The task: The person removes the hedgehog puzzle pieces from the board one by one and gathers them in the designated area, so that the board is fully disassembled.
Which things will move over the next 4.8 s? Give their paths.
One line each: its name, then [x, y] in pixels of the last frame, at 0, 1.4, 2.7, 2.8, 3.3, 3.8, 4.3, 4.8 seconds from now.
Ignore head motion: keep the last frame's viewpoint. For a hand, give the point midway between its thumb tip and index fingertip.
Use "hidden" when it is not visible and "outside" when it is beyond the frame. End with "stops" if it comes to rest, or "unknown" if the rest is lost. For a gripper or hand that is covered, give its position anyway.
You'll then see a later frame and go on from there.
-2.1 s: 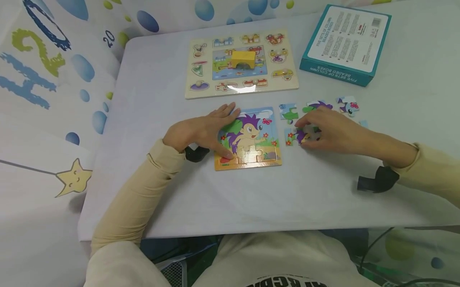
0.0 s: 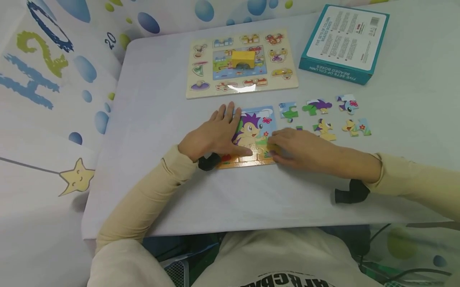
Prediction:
green and orange corner puzzle piece: [267, 152] [269, 146] [369, 154] [369, 155] [368, 154] [364, 150] stops
right hand: [266, 153] [270, 151] [373, 162] [373, 163] [373, 165] [350, 147] [276, 155] [252, 160]

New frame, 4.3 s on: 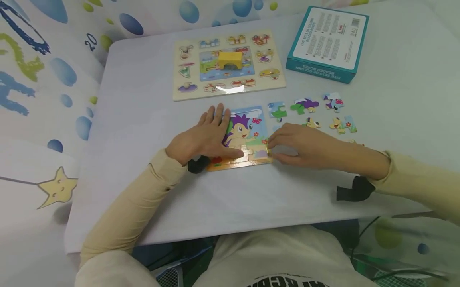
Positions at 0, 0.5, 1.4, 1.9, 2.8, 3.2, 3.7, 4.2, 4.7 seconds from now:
beige hedgehog body puzzle piece: [241, 158] [238, 157] [239, 152] [237, 150] [276, 150] [314, 154] [323, 158] stops
left hand: [230, 131] [227, 129] [221, 133] stops
right hand: [267, 155] [243, 161] [239, 155] [235, 157] [275, 151] [315, 157] [324, 160] stops

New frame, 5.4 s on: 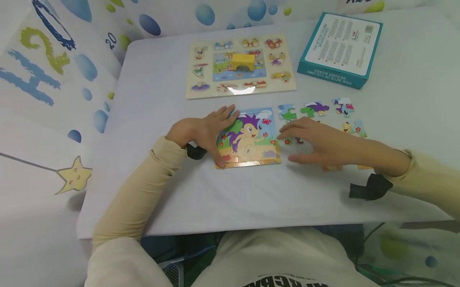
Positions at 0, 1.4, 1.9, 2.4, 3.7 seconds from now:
orange corner puzzle piece with red fruit: [227, 156] [228, 153] [229, 151] [272, 148] hidden
right hand: [279, 150] [226, 157] [229, 152] [272, 149] unknown

